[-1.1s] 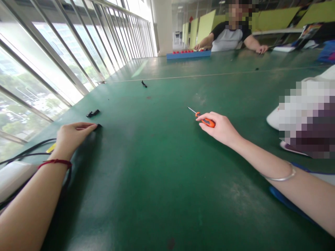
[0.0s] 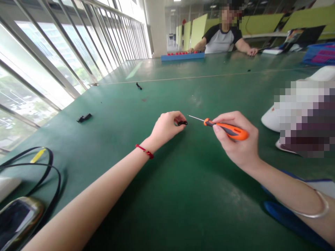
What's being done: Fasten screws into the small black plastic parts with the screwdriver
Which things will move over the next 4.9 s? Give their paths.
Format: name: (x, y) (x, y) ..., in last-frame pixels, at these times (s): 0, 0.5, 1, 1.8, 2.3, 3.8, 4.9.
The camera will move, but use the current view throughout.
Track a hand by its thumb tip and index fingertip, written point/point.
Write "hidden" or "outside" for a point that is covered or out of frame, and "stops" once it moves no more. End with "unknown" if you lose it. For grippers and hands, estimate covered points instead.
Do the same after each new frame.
orange and black screwdriver: (220, 127) (226, 134) (221, 131) (221, 131) (221, 129) (223, 129) (222, 126)
right hand: (213, 128)/(214, 126) (219, 132)/(219, 132) (216, 130)/(217, 131) (216, 133)/(215, 129) (220, 129)/(216, 124) (220, 130)/(227, 115) (219, 132)/(227, 113)

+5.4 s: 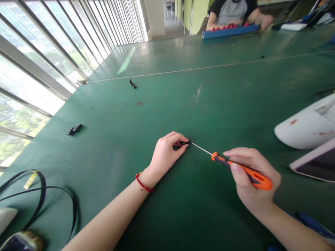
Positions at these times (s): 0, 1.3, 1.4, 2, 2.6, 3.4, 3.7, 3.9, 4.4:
orange and black screwdriver: (232, 165) (231, 159) (231, 163) (233, 158) (232, 166) (237, 156) (236, 162) (236, 166) (235, 160)
right hand: (227, 164)/(227, 154) (224, 163)/(236, 149) (225, 160)/(226, 154) (228, 162)/(240, 151) (226, 163)/(229, 157) (232, 163)/(245, 148) (231, 161)/(234, 152) (229, 161)/(230, 154) (232, 165)/(242, 150)

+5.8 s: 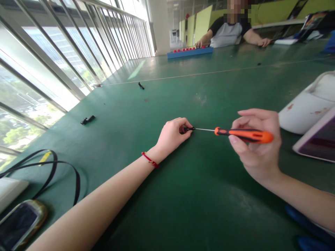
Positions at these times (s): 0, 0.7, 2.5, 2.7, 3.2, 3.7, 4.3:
orange and black screwdriver: (234, 133) (233, 129) (248, 132) (250, 134) (257, 139) (264, 145) (231, 142)
right hand: (227, 136)/(236, 119) (226, 137)/(237, 120) (239, 124)/(237, 117) unknown

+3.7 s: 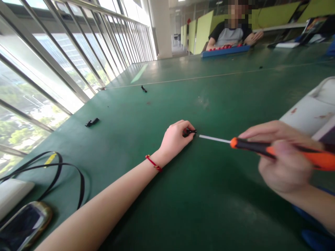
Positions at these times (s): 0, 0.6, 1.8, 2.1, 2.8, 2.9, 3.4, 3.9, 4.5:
orange and black screwdriver: (270, 150) (236, 147) (234, 149) (233, 146) (226, 162) (226, 162) (235, 151) (235, 140) (234, 138)
right hand: (254, 141)/(240, 134) (228, 146)/(227, 149) (224, 152)/(231, 132) (225, 154)/(235, 127) (208, 167)/(229, 115) (207, 167)/(228, 116) (222, 150)/(230, 150) (227, 147)/(237, 131) (227, 137)/(226, 137)

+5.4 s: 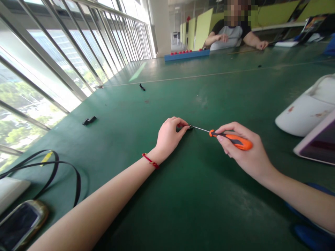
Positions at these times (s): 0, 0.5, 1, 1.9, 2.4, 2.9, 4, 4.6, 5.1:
orange and black screwdriver: (224, 137) (224, 138) (224, 138) (219, 141) (219, 141) (218, 141) (219, 142) (235, 144) (237, 145)
small black plastic part: (184, 128) (185, 128) (187, 132) (98, 131) (97, 133) (98, 132) (99, 131) (187, 130) (187, 129)
left hand: (188, 127)/(188, 128) (189, 129)/(189, 129) (190, 134)/(190, 134) (100, 133)/(97, 133) (98, 131)/(93, 130) (98, 132)/(94, 130) (101, 134)/(95, 130) (190, 133)/(191, 131) (191, 131)/(194, 130)
right hand: (217, 139)/(217, 136) (217, 140)/(216, 138) (217, 140)/(216, 138) (212, 144)/(212, 141) (212, 146)/(212, 141) (211, 145)/(211, 140) (212, 146)/(211, 141) (226, 147)/(224, 144) (226, 145)/(224, 145)

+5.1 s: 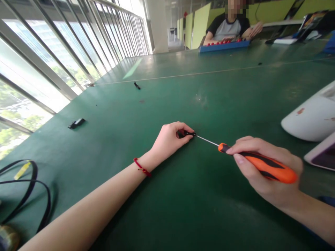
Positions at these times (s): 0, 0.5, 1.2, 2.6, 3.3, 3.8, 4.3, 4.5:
orange and black screwdriver: (247, 158) (247, 154) (244, 151) (237, 121) (213, 103) (215, 104) (218, 105) (217, 103)
right hand: (233, 156)/(231, 157) (234, 153)/(231, 155) (233, 151)/(230, 149) (226, 115)/(231, 119) (204, 94)/(210, 92) (208, 95)/(209, 89) (207, 92)/(215, 97) (213, 99)/(211, 83)

